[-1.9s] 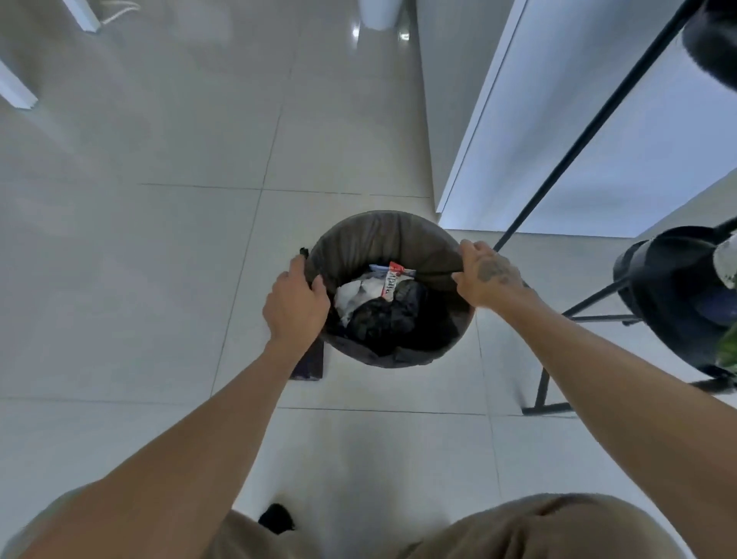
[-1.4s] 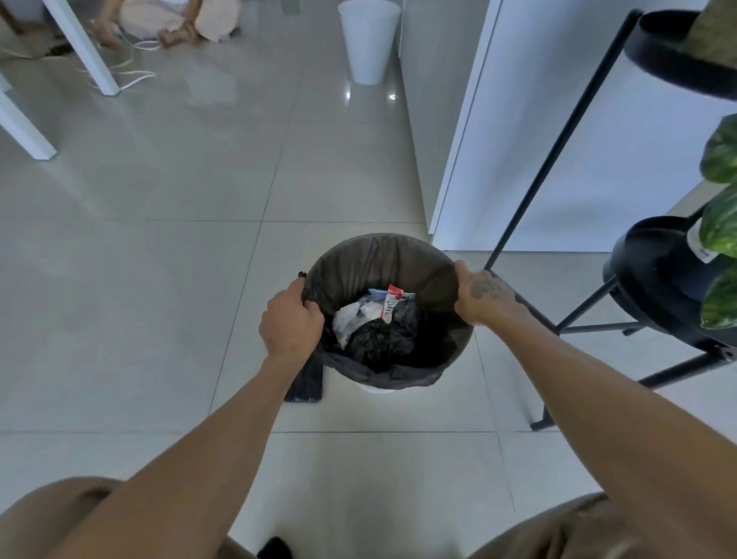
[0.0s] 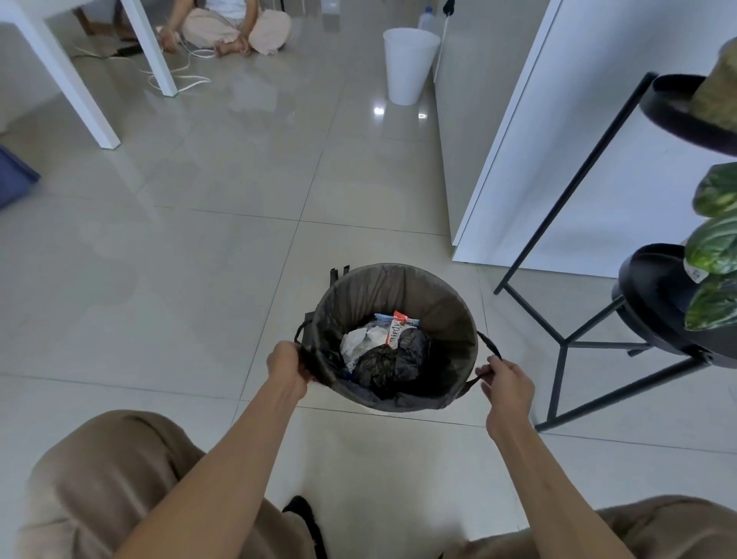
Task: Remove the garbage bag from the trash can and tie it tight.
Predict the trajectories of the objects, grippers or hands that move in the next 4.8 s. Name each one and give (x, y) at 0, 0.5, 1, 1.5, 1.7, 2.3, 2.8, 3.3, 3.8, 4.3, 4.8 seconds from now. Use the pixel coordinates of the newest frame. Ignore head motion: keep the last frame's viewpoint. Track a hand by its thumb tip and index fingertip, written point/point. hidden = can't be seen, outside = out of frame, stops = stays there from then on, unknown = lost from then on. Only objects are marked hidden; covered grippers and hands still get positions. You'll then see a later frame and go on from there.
filled black garbage bag: (391, 338) (390, 352) (383, 370) (389, 374) (391, 376) (394, 379) (404, 381) (401, 383) (399, 384) (406, 383) (400, 394)
left hand: (304, 357)/(308, 351) (315, 357)/(311, 344) (298, 330)/(299, 332) (310, 302)/(309, 314) (305, 304)/(302, 313) (380, 268)/(394, 271) (414, 282)/(421, 230) (402, 279)/(407, 268) (423, 296)/(432, 297) (388, 314)/(408, 294) (419, 347)/(415, 346)
right hand: (490, 361)/(485, 361) (471, 341)/(465, 336) (441, 310)/(424, 295) (491, 312)/(484, 281) (482, 322)/(480, 279) (460, 301)/(459, 286) (466, 293)/(471, 267) (453, 305)/(460, 280) (441, 300)/(441, 296) (448, 300)/(456, 288) (422, 340)/(419, 352)

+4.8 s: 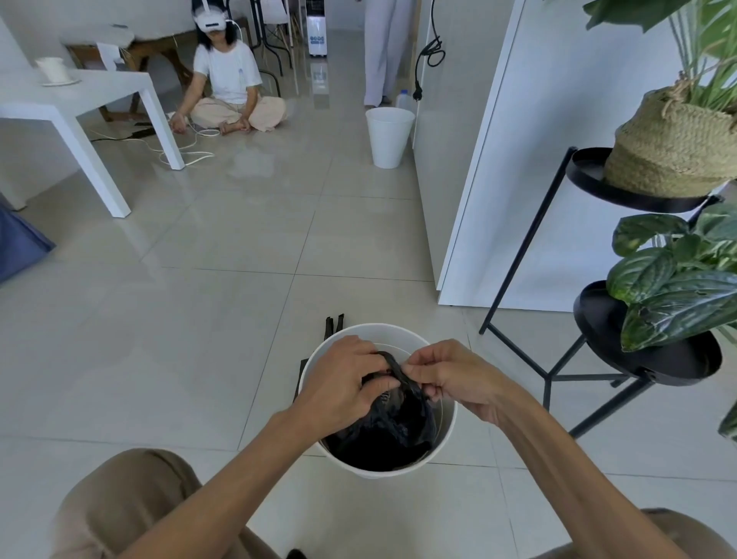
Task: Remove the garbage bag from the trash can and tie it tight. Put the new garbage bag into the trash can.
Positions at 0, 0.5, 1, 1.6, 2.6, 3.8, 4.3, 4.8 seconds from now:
filled black garbage bag: (383, 421) (385, 421) (385, 410) (378, 400) (532, 502) (485, 474) stops
new black garbage bag: (302, 371) (302, 371) (302, 371) (302, 371) (302, 371) hidden (304, 349) (302, 364)
left hand: (398, 377)/(396, 378) (388, 379)/(384, 388) (362, 338)/(375, 336) (276, 343)/(272, 344) (502, 429)/(499, 435) (349, 320)/(355, 324) (297, 398)/(294, 399) (300, 414)/(299, 413)
right hand: (401, 372)/(399, 383) (404, 370)/(404, 373) (450, 305)/(437, 328) (492, 336)/(494, 355) (593, 463)/(591, 459) (439, 381)/(442, 350) (448, 379)/(442, 349) (440, 388)/(443, 349)

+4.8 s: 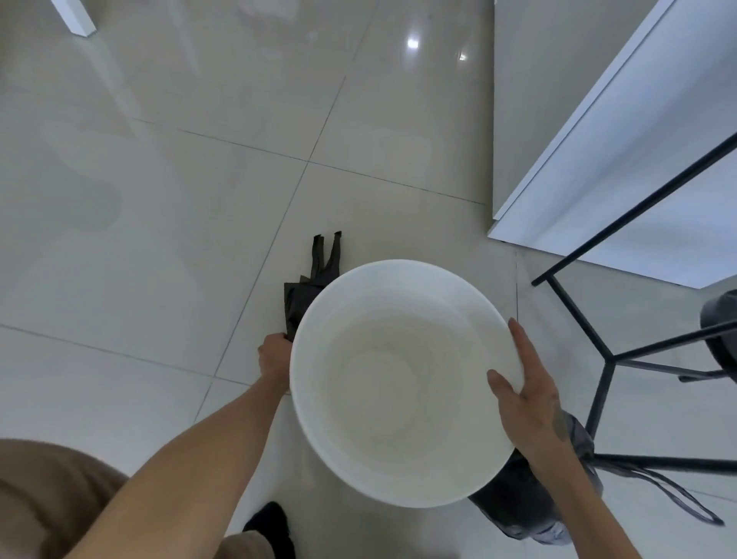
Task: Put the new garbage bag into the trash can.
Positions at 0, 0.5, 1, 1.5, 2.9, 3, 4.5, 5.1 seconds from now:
new black garbage bag: (303, 302) (208, 262) (499, 521) (392, 525) (646, 549) (624, 527) outside outside
left hand: (294, 349)/(293, 352) (219, 308)/(224, 284) (351, 390)/(377, 315) (379, 332)/(370, 314) (459, 379)/(461, 340) (418, 354)/(436, 359) (460, 483)/(454, 321) (388, 427)/(431, 416)
right hand: (495, 373)/(513, 320) (507, 418)/(514, 345) (461, 356)/(546, 247) (479, 420)/(446, 439) (479, 422)/(459, 341) (487, 422)/(471, 345) (434, 414)/(458, 386) (488, 394)/(487, 393)

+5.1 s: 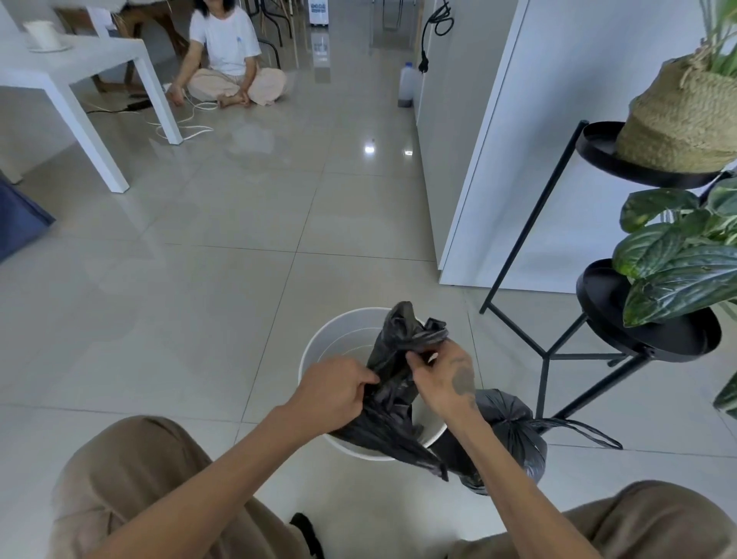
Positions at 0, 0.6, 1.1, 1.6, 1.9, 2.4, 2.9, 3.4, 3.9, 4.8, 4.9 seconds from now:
new black garbage bag: (391, 392) (386, 368) (381, 375) (391, 378) (388, 381) (370, 367) (382, 380) (389, 384) (387, 385) (389, 374) (388, 373)
left hand: (361, 378)/(387, 374) (274, 391)/(299, 339) (343, 354)/(343, 339) (334, 319)/(336, 313) (333, 354)/(335, 335) (309, 336)/(303, 272) (322, 363)/(311, 321) (283, 364)/(310, 340) (344, 368)/(328, 370) (305, 371)/(294, 369) (290, 368)/(284, 361)
right hand: (416, 354)/(414, 353) (506, 372)/(480, 343) (476, 348)/(463, 286) (504, 350)/(488, 356) (443, 307)/(448, 299) (401, 420)/(400, 398) (423, 406)/(424, 362) (490, 382)/(476, 354) (451, 389)/(466, 376) (502, 338)/(504, 351) (501, 337)/(502, 345)

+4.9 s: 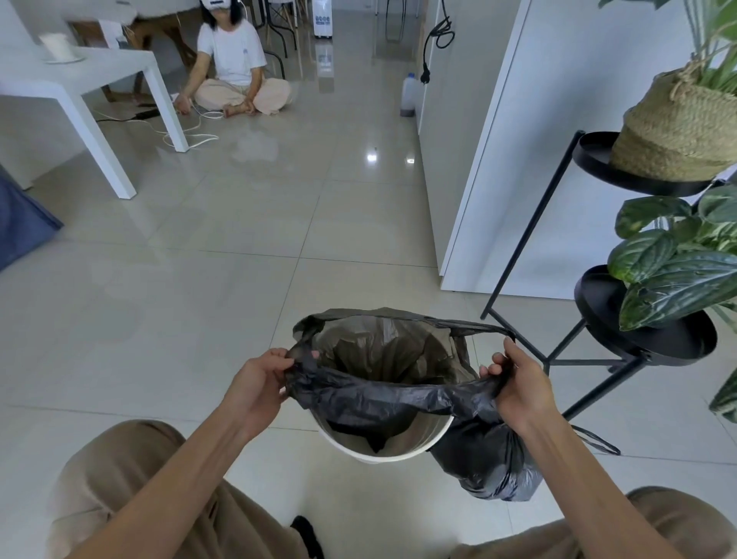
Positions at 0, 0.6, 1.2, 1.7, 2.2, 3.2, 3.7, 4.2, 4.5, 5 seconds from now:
new black garbage bag: (389, 375) (383, 380) (381, 384) (381, 359) (374, 364) (368, 386) (372, 379) (374, 374) stops
left hand: (294, 369)/(288, 362) (275, 349)/(279, 357) (354, 347)/(364, 350) (350, 312)/(347, 297) (323, 340)/(320, 331) (306, 440)/(291, 445) (302, 439)/(313, 416) (340, 412)/(321, 401) (337, 420)/(316, 399) (345, 422)/(320, 401)
right hand: (500, 341)/(501, 348) (506, 341)/(513, 333) (406, 368)/(394, 357) (402, 328)/(410, 307) (431, 355)/(437, 336) (442, 446)/(450, 439) (446, 474)/(418, 433) (432, 451)/(410, 433) (416, 442)/(411, 434) (425, 412)/(413, 426)

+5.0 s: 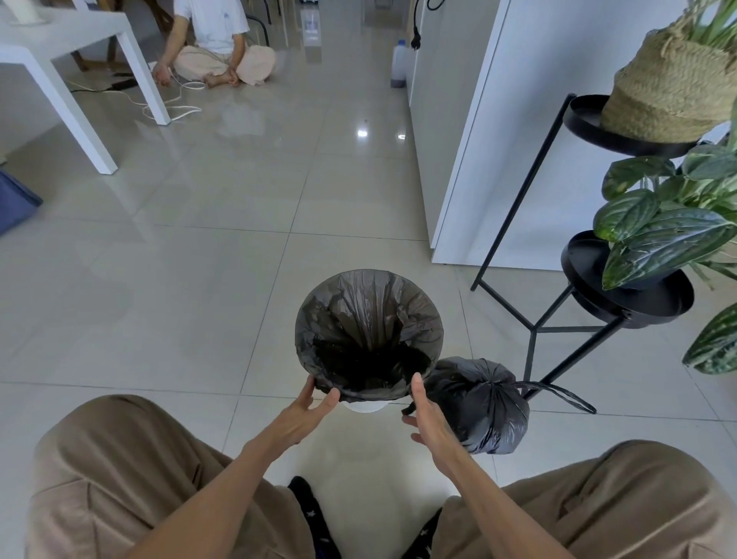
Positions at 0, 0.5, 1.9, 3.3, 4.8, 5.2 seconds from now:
left hand: (339, 384)/(315, 367) (304, 346)/(292, 361) (283, 338)/(314, 337) (316, 317)/(300, 313) (390, 346)/(385, 348) (424, 374)/(416, 382)
right hand: (416, 373)/(405, 389) (450, 352)/(439, 366) (433, 328)/(446, 327) (357, 362)/(373, 378) (384, 314)/(377, 323) (367, 324)/(359, 314)

